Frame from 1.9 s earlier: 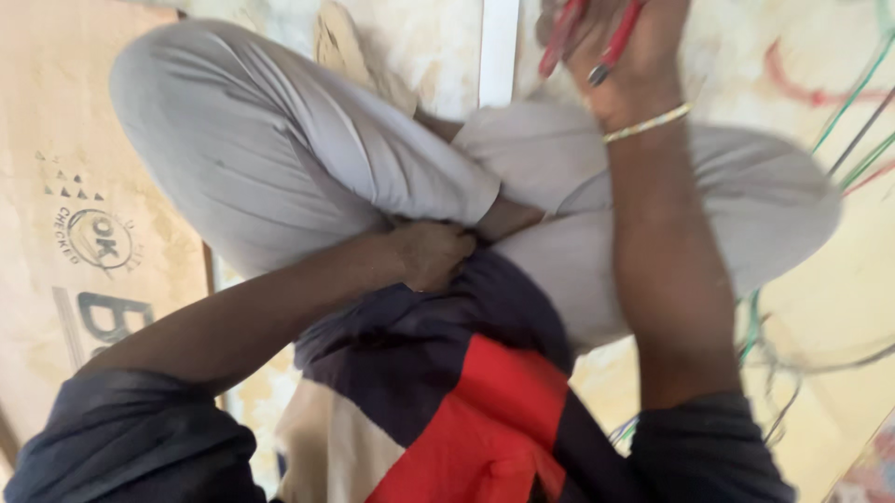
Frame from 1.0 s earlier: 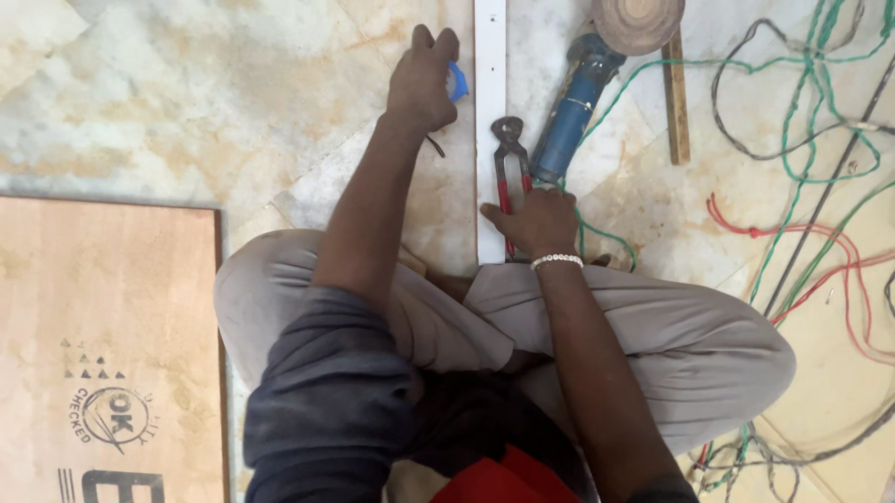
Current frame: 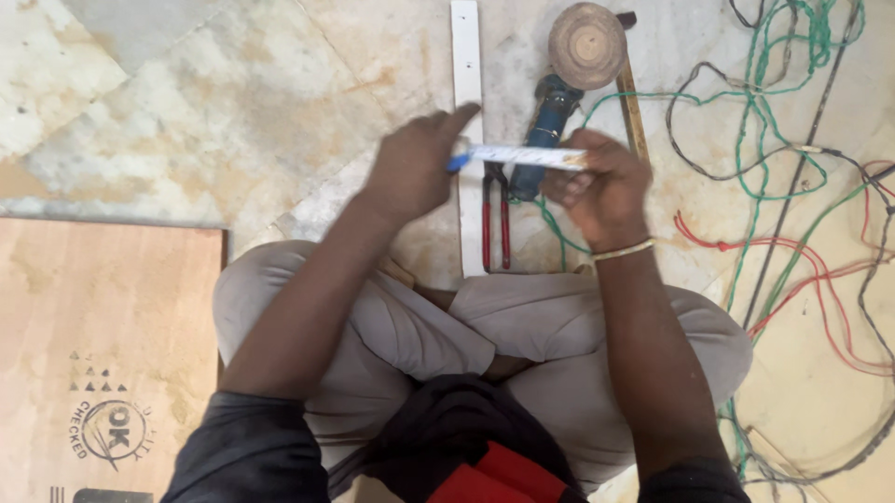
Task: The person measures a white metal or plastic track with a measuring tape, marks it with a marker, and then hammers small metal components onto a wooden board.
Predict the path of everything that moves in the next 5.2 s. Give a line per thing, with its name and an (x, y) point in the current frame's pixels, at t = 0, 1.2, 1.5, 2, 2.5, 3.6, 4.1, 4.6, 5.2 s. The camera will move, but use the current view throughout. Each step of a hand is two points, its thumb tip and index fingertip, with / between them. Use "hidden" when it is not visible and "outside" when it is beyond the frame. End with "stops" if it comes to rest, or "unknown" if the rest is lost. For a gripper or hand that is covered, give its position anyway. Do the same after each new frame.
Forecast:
blue measuring tape: (454, 162) (468, 180) (467, 182) (465, 183) (463, 184) (472, 181) (477, 163) (483, 160) (480, 156)
left hand: (465, 172)/(477, 124) (482, 177)/(477, 183) (477, 176)/(474, 182) (474, 178)/(472, 185) (474, 180)/(472, 186) (491, 185)/(484, 183) (501, 162)/(498, 148) (505, 156)/(506, 138) (504, 158)/(503, 145)
right hand: (587, 157)/(588, 172) (549, 190)/(547, 161) (554, 185)/(554, 157) (548, 178)/(544, 166) (540, 182)/(539, 162) (511, 182)/(517, 186) (531, 163)/(538, 166) (520, 164)/(570, 154) (520, 161)/(538, 136)

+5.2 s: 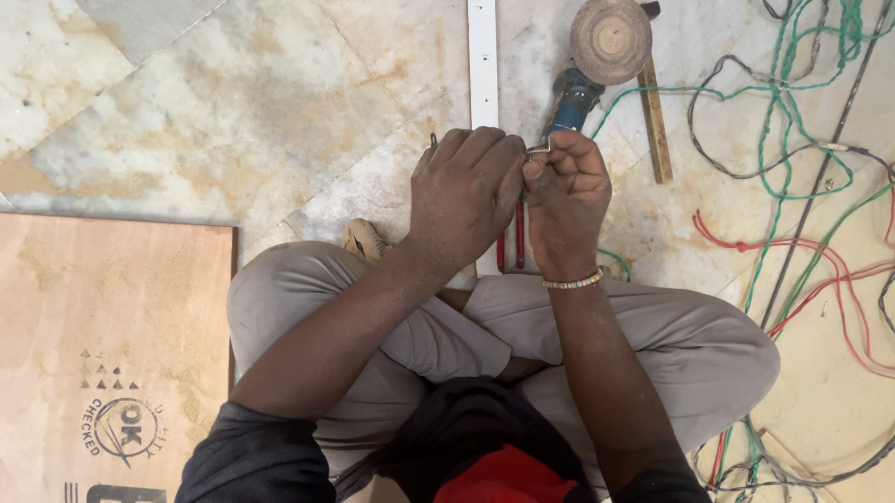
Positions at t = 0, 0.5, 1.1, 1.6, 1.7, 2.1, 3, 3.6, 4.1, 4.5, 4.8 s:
left hand: (518, 164)/(518, 150) (517, 164)/(511, 159) (515, 160)/(514, 155) (512, 168)/(515, 154) (514, 168)/(516, 152) (517, 171)/(516, 144) (522, 173)/(539, 136) (526, 175)/(526, 149) (527, 179)/(526, 151) (514, 162)/(513, 157) (522, 161)/(519, 153)
right hand: (532, 166)/(551, 141) (529, 169)/(545, 151) (536, 165)/(537, 162) (534, 165)/(533, 161) (531, 162)/(534, 161) (529, 160)/(537, 158) (543, 165)/(547, 155) (541, 167)/(549, 148) (538, 157)/(545, 151) (521, 161)/(543, 127) (536, 156)/(535, 138)

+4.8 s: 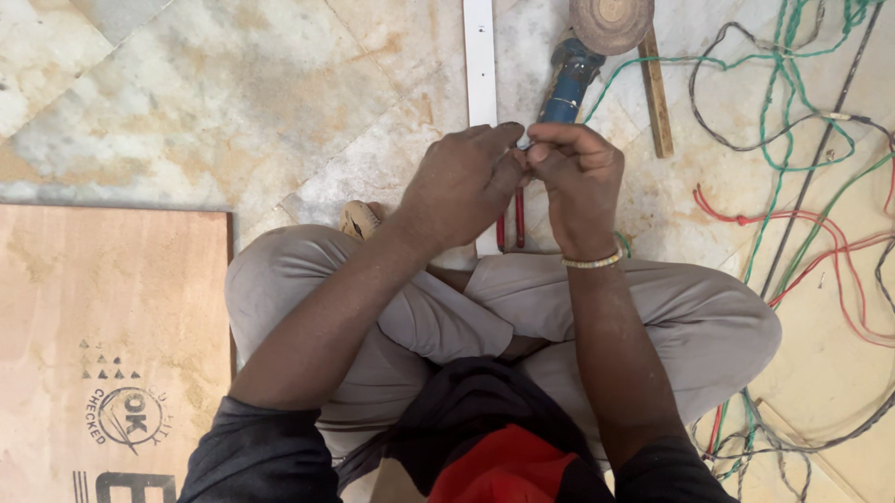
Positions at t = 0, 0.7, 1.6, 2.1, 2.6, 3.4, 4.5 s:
red-handled pincers: (512, 210) (512, 210) (543, 188) (554, 191) stops
blue measuring tape: (489, 154) (470, 147) (459, 131) (440, 108) (444, 108) (457, 111) (460, 121)
wooden-handled hammer: (653, 75) (653, 75) (653, 75) (659, 49) (666, 34) (745, 117) (408, 91)
blue angle grinder: (578, 67) (578, 67) (581, 93) (577, 111) stops
left hand: (521, 155)/(518, 146) (490, 145)/(483, 143) (486, 131)/(480, 126) (447, 108)/(440, 107) (447, 110)/(446, 113) (459, 107)/(457, 98) (474, 117)/(462, 107)
right hand: (535, 149)/(535, 131) (553, 150)/(551, 139) (537, 210)/(541, 176) (663, 107)/(681, 78) (698, 66)/(705, 77) (815, 53)/(829, 44) (486, 186)/(500, 129)

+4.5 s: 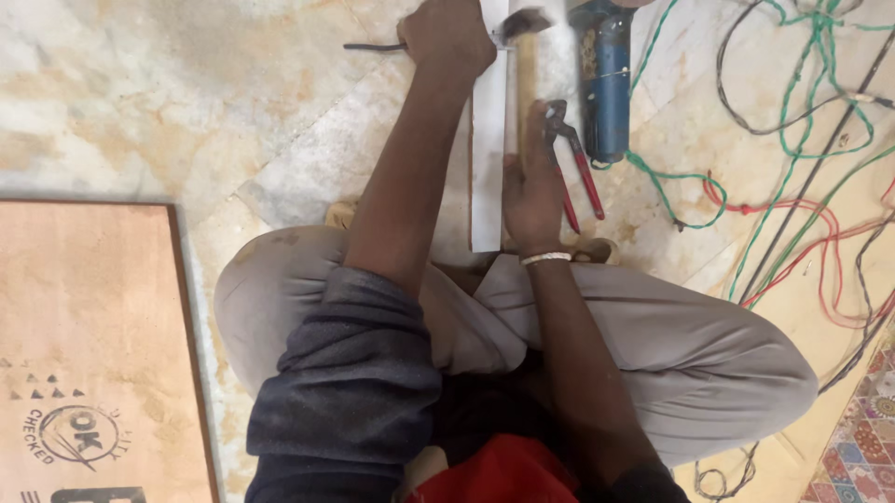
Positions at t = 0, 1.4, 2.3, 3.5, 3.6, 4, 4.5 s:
blue measuring tape: (464, 39) (453, 36) (454, 37) (447, 39) (446, 42) (446, 27) (509, 127)
wooden-handled hammer: (526, 98) (503, 91) (526, 51) (522, 122) (522, 125) (561, 140) (561, 140)
left hand: (485, 36)/(468, 17) (468, 32)/(450, 20) (470, 31)/(457, 22) (460, 34)/(446, 25) (460, 37)/(446, 29) (468, 30)/(456, 24) (544, 131)/(542, 123)
right hand: (508, 151)/(544, 82) (494, 143)/(534, 93) (545, 124)/(599, 79) (517, 93)/(517, 88) (516, 91)/(517, 88) (546, 96)/(545, 92) (579, 146)/(589, 133)

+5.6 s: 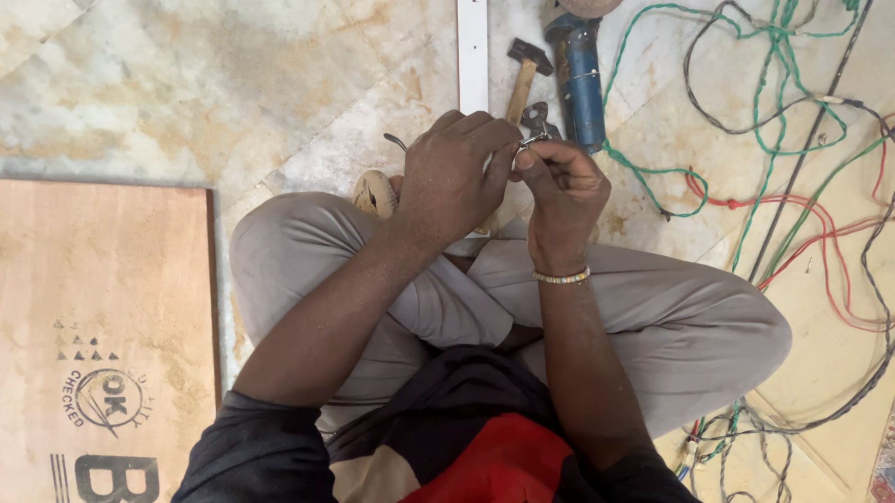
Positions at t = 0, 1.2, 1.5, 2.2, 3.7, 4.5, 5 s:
blue measuring tape: (485, 154) (497, 165) (499, 165) (499, 169) (430, 107) (444, 89) (445, 92)
left hand: (511, 148)/(512, 145) (519, 163)/(524, 153) (520, 164)/(524, 154) (520, 171)/(523, 164) (434, 98)/(438, 96) (453, 85)/(449, 85) (450, 81)/(449, 84)
right hand: (521, 156)/(530, 148) (538, 167)/(544, 161) (540, 168)/(566, 139) (542, 170)/(557, 151) (506, 86)/(508, 81) (481, 85)/(507, 62) (509, 144)/(524, 126)

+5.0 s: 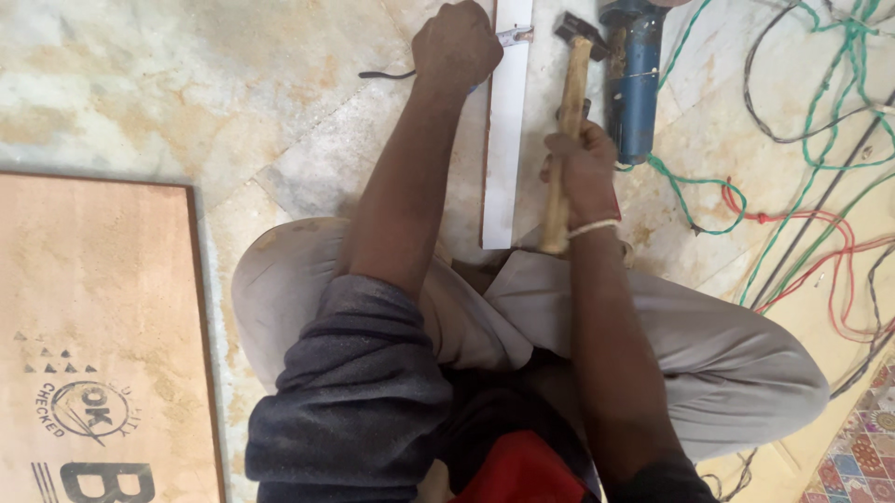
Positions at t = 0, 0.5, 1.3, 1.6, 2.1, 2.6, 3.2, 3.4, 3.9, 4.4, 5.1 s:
wooden-handled hammer: (569, 126) (563, 89) (558, 102) (535, 108) (557, 105) (562, 161) (547, 159) stops
left hand: (482, 37)/(479, 39) (492, 40)/(481, 28) (498, 49)/(485, 40) (490, 49)/(482, 42) (495, 45)/(487, 32) (495, 41)/(487, 37) (503, 54)/(485, 46) (495, 43)/(488, 41) (495, 48)/(483, 38) (492, 52)/(491, 39) (482, 59)/(488, 33)
right hand: (544, 134)/(561, 109) (540, 150)/(576, 102) (549, 158)/(569, 94) (545, 159)/(563, 102) (546, 170)/(561, 98) (542, 164)/(578, 132) (509, 57)/(539, 33) (505, 61)/(539, 29) (477, 84)/(549, 35) (469, 91)/(539, 46) (468, 98)/(535, 42)

